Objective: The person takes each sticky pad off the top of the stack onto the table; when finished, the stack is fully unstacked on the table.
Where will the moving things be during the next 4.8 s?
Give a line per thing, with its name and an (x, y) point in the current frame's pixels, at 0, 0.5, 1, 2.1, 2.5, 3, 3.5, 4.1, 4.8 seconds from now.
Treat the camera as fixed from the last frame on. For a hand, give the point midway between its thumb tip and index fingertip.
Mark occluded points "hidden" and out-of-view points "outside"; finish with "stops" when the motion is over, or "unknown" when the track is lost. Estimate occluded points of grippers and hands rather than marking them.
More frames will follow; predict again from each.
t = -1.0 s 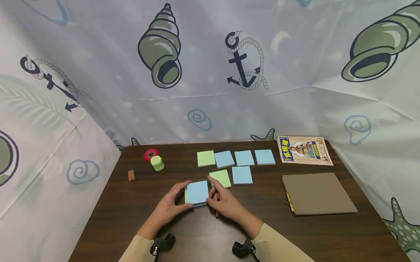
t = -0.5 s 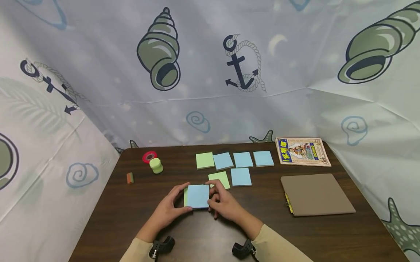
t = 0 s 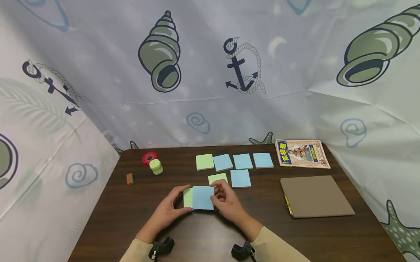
blue sticky pad: (203, 198) (227, 185) (250, 176) (261, 179) stops
right hand: (205, 191) (225, 178) (245, 167) (259, 173) (253, 168) (224, 178) (201, 192) (198, 195) (198, 197)

